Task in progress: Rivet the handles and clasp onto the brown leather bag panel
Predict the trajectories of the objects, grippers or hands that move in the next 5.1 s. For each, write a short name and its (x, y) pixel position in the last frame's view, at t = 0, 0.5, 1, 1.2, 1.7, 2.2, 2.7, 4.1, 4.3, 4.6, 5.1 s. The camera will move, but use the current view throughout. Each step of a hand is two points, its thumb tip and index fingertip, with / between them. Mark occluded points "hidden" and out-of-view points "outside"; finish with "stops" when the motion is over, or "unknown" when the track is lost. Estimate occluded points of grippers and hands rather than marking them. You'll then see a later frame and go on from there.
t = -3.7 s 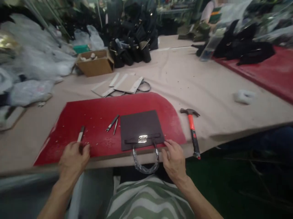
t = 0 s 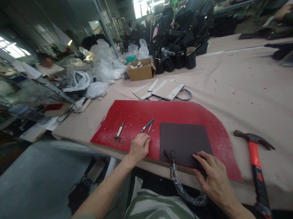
claw hammer with orange and black handle: (256, 167) (256, 167) (256, 167) (256, 167) (256, 167) (256, 167) (256, 167) (253, 166) (259, 169) (284, 166) outside
flat dark metal punch: (146, 126) (145, 126) (143, 126) (155, 132) (173, 146) (173, 149) (175, 149) (180, 152) (182, 152) stops

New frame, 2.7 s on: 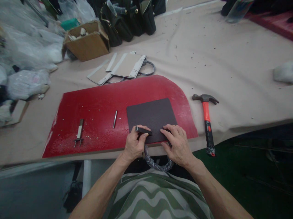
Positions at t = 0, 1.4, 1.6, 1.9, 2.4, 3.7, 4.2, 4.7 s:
claw hammer with orange and black handle: (207, 122) (207, 121) (210, 123) (227, 118) outside (188, 127) (173, 118) (174, 116)
flat dark metal punch: (143, 131) (148, 132) (150, 130) (152, 129) (152, 128) (148, 131) (145, 132) (145, 133)
left hand: (146, 133)/(147, 130) (150, 134)/(151, 131) (151, 135)/(153, 132) (151, 134)/(153, 131) (151, 135)/(153, 131) (150, 134)/(152, 132) (147, 134)/(150, 132) (148, 134)/(150, 131)
right hand: (165, 141)/(161, 131) (204, 134)/(208, 127) (207, 128)/(203, 125) (219, 121)/(216, 129) (234, 171)/(228, 173) (186, 138)/(193, 147) (169, 127)/(174, 127) (169, 126)/(174, 127)

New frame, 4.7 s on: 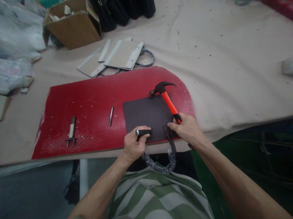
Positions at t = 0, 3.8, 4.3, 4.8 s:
claw hammer with orange and black handle: (175, 113) (188, 109) stops
brown leather bag panel with wrapped handles: (149, 118) (149, 118) (149, 118) (152, 129)
right hand: (170, 124)/(175, 124) (202, 137)/(197, 136) (175, 145)/(168, 146) (166, 154)/(162, 153)

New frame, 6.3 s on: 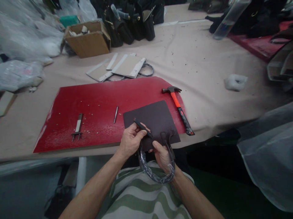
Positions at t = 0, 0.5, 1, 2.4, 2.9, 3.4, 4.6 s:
claw hammer with orange and black handle: (179, 109) (179, 109) (179, 109) (191, 120) (198, 148) (195, 129) (184, 123)
flat dark metal punch: (143, 128) (144, 125) (148, 123) (154, 128) (153, 130) (153, 128) (105, 112)
left hand: (146, 131)/(146, 129) (147, 129)/(149, 127) (149, 127)/(151, 126) (152, 132)/(155, 130) (152, 132)/(154, 131) (152, 132)/(155, 131) (106, 113)/(104, 114)
right hand: (153, 141)/(152, 138) (153, 138)/(150, 141) (152, 135)/(149, 140) (184, 121)/(188, 123) (209, 157)/(212, 163) (195, 134)/(199, 144) (159, 134)/(159, 125)

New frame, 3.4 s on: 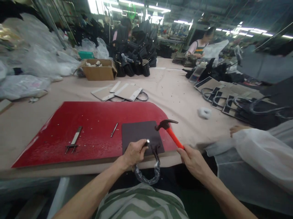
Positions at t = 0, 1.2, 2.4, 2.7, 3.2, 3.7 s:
claw hammer with orange and black handle: (179, 144) (171, 140) (171, 140) (171, 140) (171, 140) (177, 137)
flat dark metal punch: (147, 143) (105, 127) (103, 130) stops
thin round silver punch: (114, 130) (114, 130) (140, 136) (141, 137) (143, 139) (144, 140)
left hand: (145, 147)/(148, 146) (105, 128)/(103, 128) (142, 135)/(140, 135) (142, 137)/(140, 136) (143, 141)/(145, 141) (144, 142)/(145, 143)
right hand: (179, 149)/(182, 157) (151, 150)/(151, 141) (150, 152)/(150, 142) (150, 152)/(150, 142) (170, 143)/(172, 141) (174, 132)/(174, 139)

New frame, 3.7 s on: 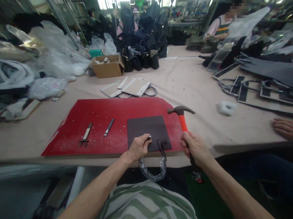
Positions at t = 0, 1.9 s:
claw hammer with orange and black handle: (187, 137) (202, 149)
left hand: (149, 140)/(151, 141) (157, 144)/(156, 142)
right hand: (184, 131)/(184, 138) (158, 154)/(162, 139)

